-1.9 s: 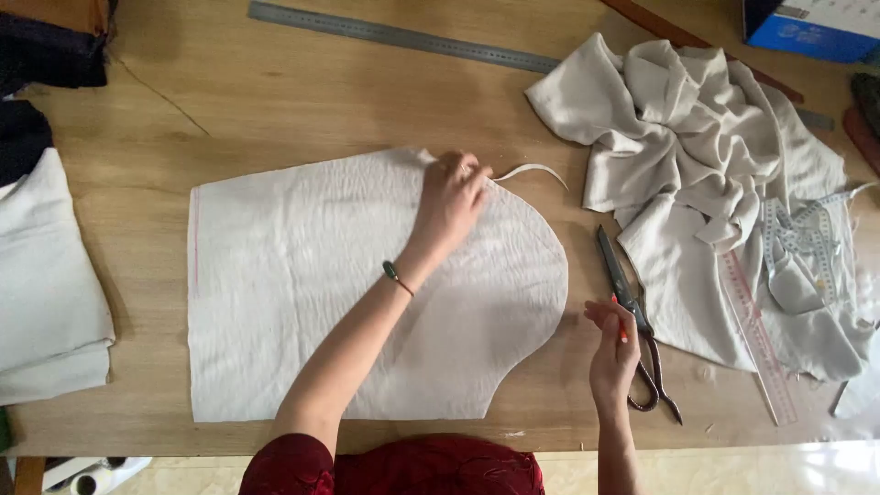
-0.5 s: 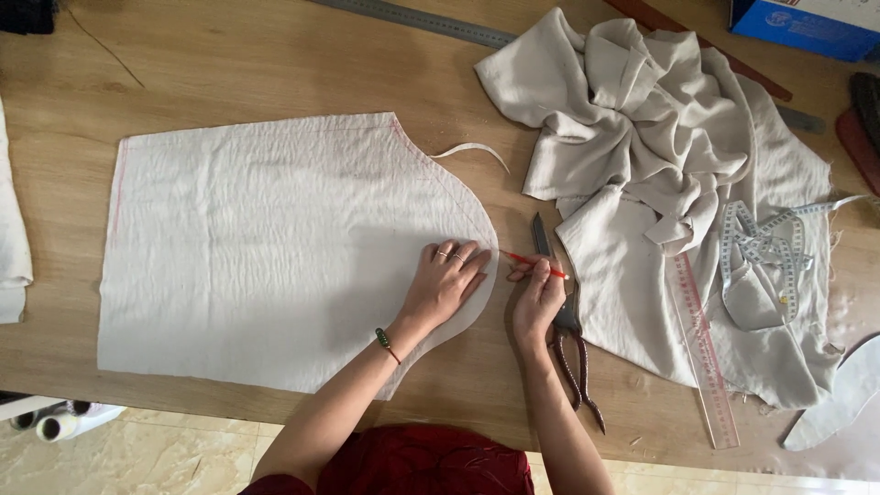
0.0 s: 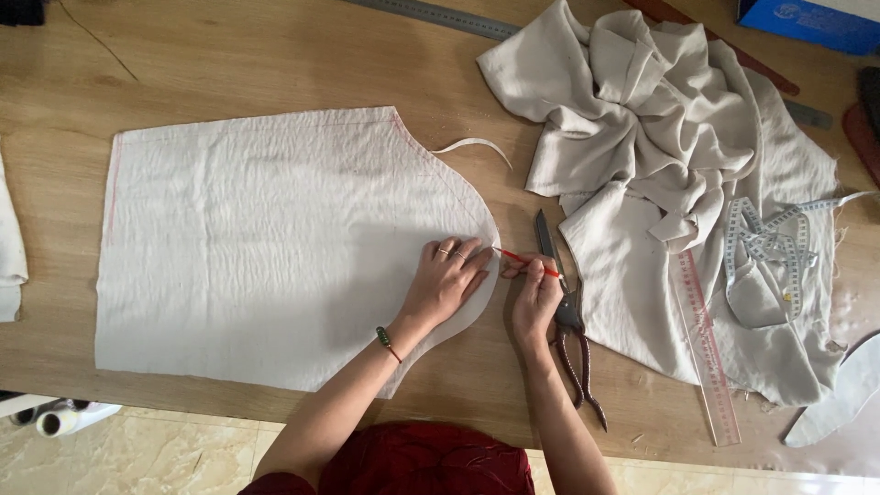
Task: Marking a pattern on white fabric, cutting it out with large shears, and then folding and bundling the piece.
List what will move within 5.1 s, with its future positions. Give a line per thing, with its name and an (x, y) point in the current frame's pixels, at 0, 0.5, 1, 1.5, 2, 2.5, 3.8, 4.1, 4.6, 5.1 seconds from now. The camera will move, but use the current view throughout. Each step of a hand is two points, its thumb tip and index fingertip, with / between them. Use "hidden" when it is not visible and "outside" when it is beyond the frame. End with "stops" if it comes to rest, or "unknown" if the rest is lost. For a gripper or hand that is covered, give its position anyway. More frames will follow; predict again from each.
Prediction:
white fabric sleeve piece: (289, 247) (289, 247) (289, 247) (289, 247) (289, 247) (289, 247) (255, 218) (252, 172) (264, 164) (271, 177)
red marking pen: (528, 263) (523, 262) (524, 263) (524, 265) (540, 270) (628, 270) (623, 285) stops
left hand: (487, 273)/(491, 254) (489, 273)/(489, 253) (487, 273)/(489, 254) (487, 272)/(489, 253) (487, 272)/(488, 254) (388, 305)/(384, 272) (182, 237)/(158, 202) (251, 314)/(245, 275) (201, 262)/(187, 216) (261, 308)/(254, 265)
right hand: (542, 258)/(520, 259) (534, 260)/(514, 260) (536, 262)/(514, 261) (534, 261)/(513, 263) (546, 274)/(530, 261) (619, 303)/(615, 282) (277, 148)/(308, 111) (241, 107)/(223, 64) (300, 241)/(319, 202) (503, 311)/(534, 280)

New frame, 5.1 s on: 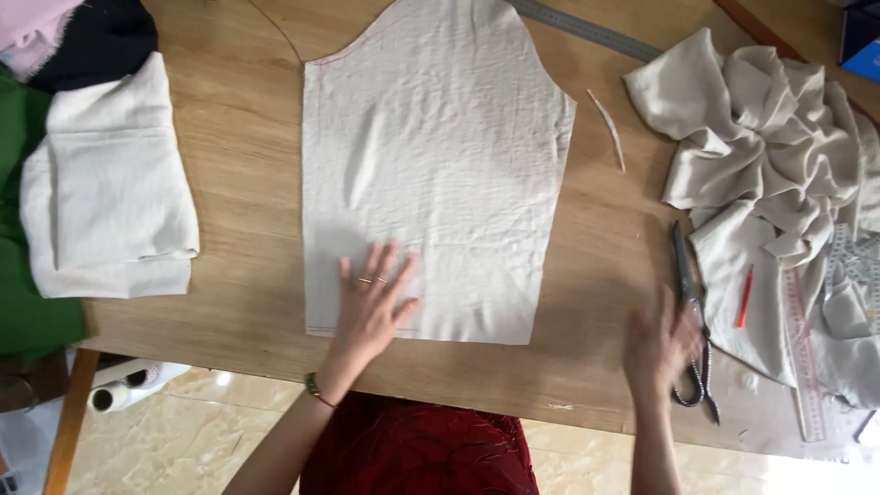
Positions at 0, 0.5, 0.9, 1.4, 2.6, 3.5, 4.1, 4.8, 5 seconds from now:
white fabric sleeve piece: (429, 172) (429, 172) (429, 172) (429, 172) (429, 172) (429, 172) (429, 173) (477, 298) (457, 275)
large tailor's shears: (692, 313) (687, 321) (637, 405) (468, 454) (466, 390) (535, 405) (673, 311) stops
left hand: (416, 298)/(415, 257) (409, 318)/(414, 283) (403, 349)/(416, 332) (405, 349)/(422, 327) (403, 350)/(415, 332) (418, 349)/(430, 323) (494, 322)/(513, 316) (425, 442)/(441, 430) (358, 385)/(364, 389)
right hand: (630, 313)/(667, 286) (671, 372)/(702, 345) (592, 434)/(602, 396) outside/(450, 451) (463, 413)/(446, 395) (516, 422)/(525, 407) (655, 348)/(685, 318) (595, 338)/(571, 343) (546, 285)/(536, 287)

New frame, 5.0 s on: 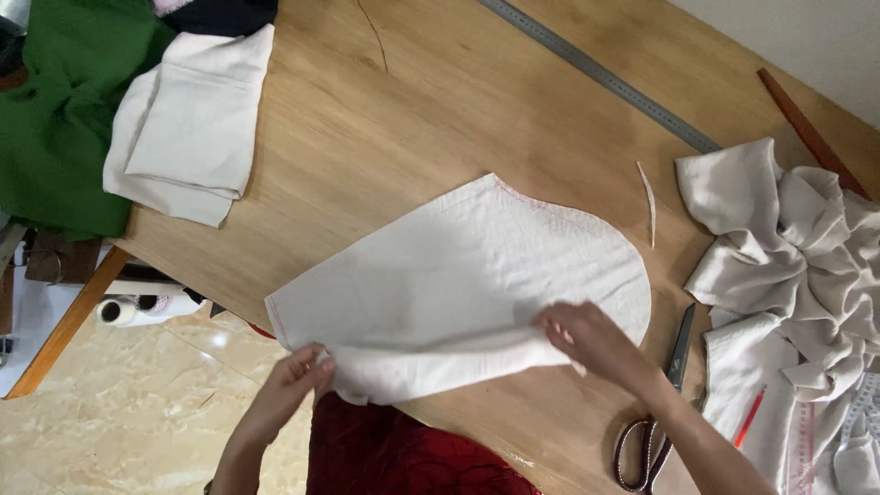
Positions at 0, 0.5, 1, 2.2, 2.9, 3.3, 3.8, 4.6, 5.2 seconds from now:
white fabric sleeve piece: (461, 289) (440, 269) (475, 240) (321, 173) stops
folded stack of white fabric pieces: (190, 127) (190, 127) (190, 127) (292, 153) (312, 145) (470, 260) (474, 254) (447, 241) (456, 242)
left hand: (334, 362)/(338, 369) (393, 322)/(376, 289) (418, 238)/(421, 201) (274, 166)/(270, 143) (217, 55)/(223, 51) (369, 231)/(357, 180) (430, 292)/(430, 282) (301, 178)/(296, 178) (338, 195)/(315, 165)
right hand: (545, 329)/(534, 328) (494, 240)/(500, 213) (542, 258)/(573, 236) (414, 270)/(426, 254) (438, 161)/(455, 148) (588, 331)/(621, 323) (500, 310)/(507, 289) (628, 346)/(660, 366) (456, 291)/(480, 262)

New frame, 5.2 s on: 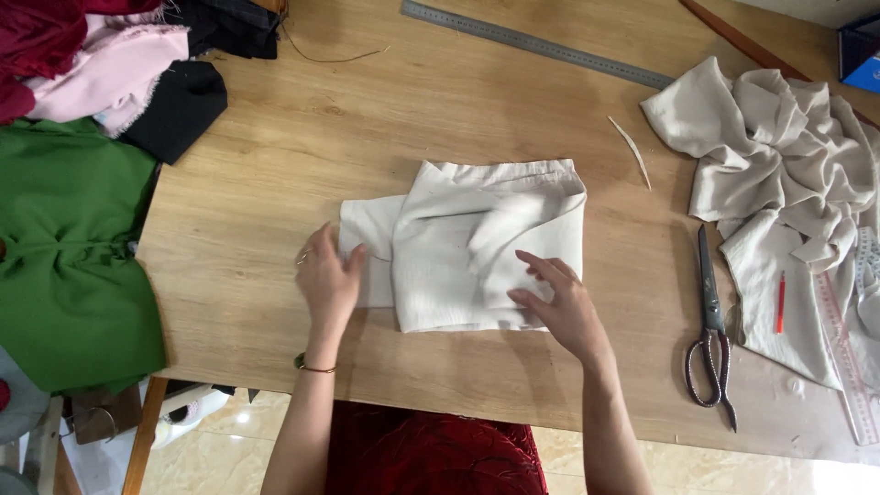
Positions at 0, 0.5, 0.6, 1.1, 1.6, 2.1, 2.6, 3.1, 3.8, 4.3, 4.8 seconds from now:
white fabric sleeve piece: (369, 241) (424, 226) (471, 246) (467, 248) (429, 230) (342, 218) (207, 182) (188, 159) hidden hidden hidden
folded stack of white fabric pieces: (488, 247) (506, 247) (514, 247) (480, 250) (443, 239) (353, 219) (216, 183) (185, 159) hidden hidden hidden
large tailor's shears: (712, 323) (712, 323) (712, 323) (712, 323) (712, 323) (712, 323) (712, 323) (712, 323) outside outside outside
crumpled off-white fabric: (777, 186) (777, 186) (777, 186) (777, 186) (777, 186) (777, 186) (777, 186) (777, 186) (777, 186) (777, 186) (787, 216)
white measuring tape: (866, 268) (866, 268) (866, 268) (866, 268) (866, 268) (866, 268) (866, 268) (866, 268) (866, 268) (866, 268) (851, 249)
left hand: (362, 245)/(329, 225) (455, 249)/(449, 243) (510, 297)/(499, 266) (442, 259)/(413, 237) (423, 229)/(426, 240) (329, 222)/(346, 226) (241, 214)/(245, 183) (273, 188)/(233, 161) (618, 281)/(614, 248) (629, 273)/(619, 242) (759, 239)/(759, 205)
right hand: (509, 293)/(519, 258) (554, 276)/(583, 258) (547, 272)/(576, 255) (529, 263)/(527, 256) (423, 293)/(436, 259) (362, 376)/(350, 348) (415, 379)/(409, 360) (645, 337)/(671, 321) (879, 403)/outside outside (842, 267)/(853, 252)

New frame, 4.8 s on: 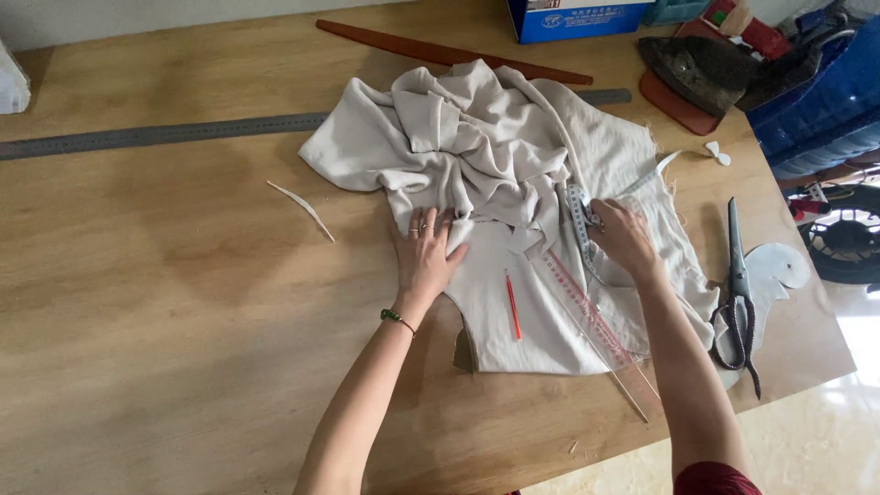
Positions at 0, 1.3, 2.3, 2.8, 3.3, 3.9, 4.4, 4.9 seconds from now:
red marking pen: (513, 305) outside outside outside outside outside outside outside
red marking pen: hidden hidden hidden hidden (371, 380) outside outside outside
crumpled off-white fabric: (502, 206) (318, 294) (322, 308) (336, 295) outside stops
white measuring tape: (588, 209) (668, 259) (668, 259) hidden hidden hidden hidden hidden
clear ruler with red markings: (600, 334) (440, 356) (531, 295) (531, 295) (531, 295) hidden hidden hidden
left hand: (466, 249)/(451, 214) (137, 478)/(114, 463) outside outside outside outside outside outside
right hand: (585, 231)/(589, 212) (493, 421)/(502, 400) (519, 379)/(532, 368) (550, 352)/(560, 346) (391, 405)/(377, 412) outside outside outside

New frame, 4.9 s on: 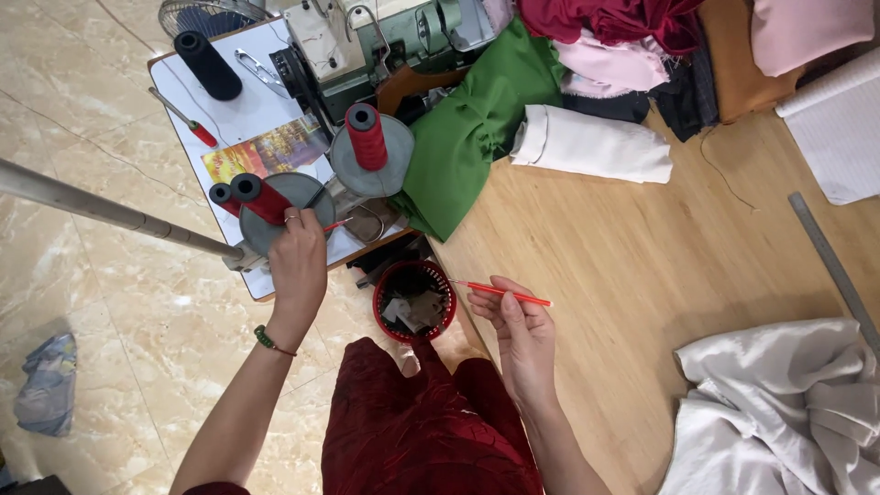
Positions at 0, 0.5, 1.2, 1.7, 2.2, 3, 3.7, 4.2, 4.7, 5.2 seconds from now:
red marking pen: (334, 224) (344, 243) (415, 269) (415, 283) (380, 259) (285, 269) (271, 258) (283, 256) (302, 263) (308, 259)
red marking pen: (506, 293) (519, 294) (529, 300) (521, 292) (477, 240) (388, 170) stops
left hand: (303, 229)/(307, 230) (381, 245)/(389, 238) (457, 264)/(469, 270) (453, 274)/(474, 253) (401, 267)/(409, 254) (286, 288)/(308, 282) (262, 270)/(275, 266) (271, 269)/(281, 264) (284, 274)/(296, 269) (295, 271)/(304, 266)
right hand: (508, 296)/(494, 279) (512, 296)/(503, 281) (519, 297)/(517, 292) (510, 287)/(504, 289) (456, 237)/(449, 232) (328, 221)/(320, 222) (296, 223)/(304, 227) (318, 230)/(314, 221) (327, 234)/(324, 233) (326, 237)/(325, 239)

